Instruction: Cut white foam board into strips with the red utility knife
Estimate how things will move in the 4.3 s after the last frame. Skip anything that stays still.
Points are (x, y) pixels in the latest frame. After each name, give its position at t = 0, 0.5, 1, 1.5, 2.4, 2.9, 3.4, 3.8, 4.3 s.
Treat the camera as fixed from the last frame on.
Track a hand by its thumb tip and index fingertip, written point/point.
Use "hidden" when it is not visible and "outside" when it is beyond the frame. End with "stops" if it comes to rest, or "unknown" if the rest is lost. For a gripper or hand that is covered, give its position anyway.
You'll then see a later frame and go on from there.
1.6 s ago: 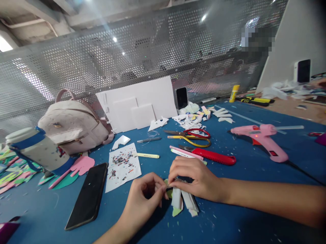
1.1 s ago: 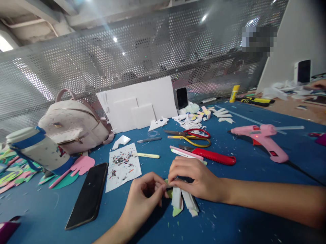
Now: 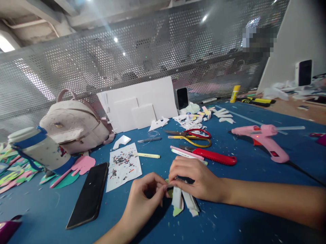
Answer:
left hand: (169, 182)/(168, 191) (169, 183)/(168, 191) (170, 184)/(169, 192) (169, 182)/(168, 190) (169, 183)/(168, 191) (167, 181)/(166, 186) (166, 184)/(166, 188) (167, 184)/(165, 184) (166, 186)/(167, 189)

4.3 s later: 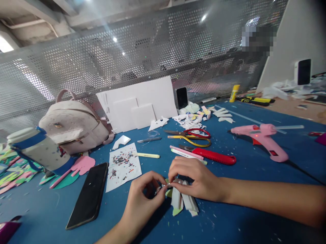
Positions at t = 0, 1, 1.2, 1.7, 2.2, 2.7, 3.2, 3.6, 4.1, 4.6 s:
left hand: (165, 185)/(167, 189) (169, 185)/(168, 191) (168, 187)/(168, 194) (167, 187)/(166, 197) (169, 186)/(168, 188) (167, 185)/(168, 189) (166, 184)/(168, 191) (166, 185)/(168, 192) (166, 185)/(167, 195) (162, 176)/(162, 182)
right hand: (171, 183)/(172, 184) (172, 184)/(172, 186) (172, 185)/(172, 186) (171, 186)/(172, 188) (172, 183)/(172, 186) (172, 184)/(172, 185) (172, 184)/(172, 186) (171, 185)/(171, 187) (171, 185)/(171, 187) (170, 175)/(167, 175)

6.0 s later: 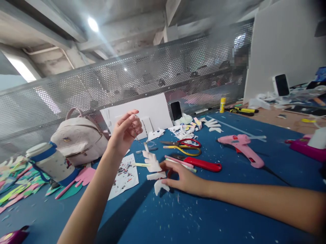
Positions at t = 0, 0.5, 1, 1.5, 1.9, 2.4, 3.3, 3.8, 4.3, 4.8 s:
foam strip ornament with a chain loop: (156, 172) (144, 146) (142, 156) (136, 169) (139, 165) (153, 173) (168, 176) (193, 120) (202, 122) (202, 122)
left hand: (136, 115)/(136, 112) (130, 117)/(130, 103) (131, 117)/(126, 97) (132, 129)/(135, 115) (134, 122)/(133, 118) (152, 122)/(153, 121) (161, 128)/(157, 112) (112, 123)/(104, 113) (129, 128)/(128, 128) (135, 127)/(133, 126)
right hand: (161, 183)/(157, 172) (163, 171)/(158, 169) (166, 171)/(158, 169) (166, 171)/(159, 170) (164, 170)/(158, 166) (165, 193)/(153, 164) (166, 115)/(158, 119) (188, 91)/(179, 96) (207, 99)/(212, 106) (184, 178)/(177, 175)

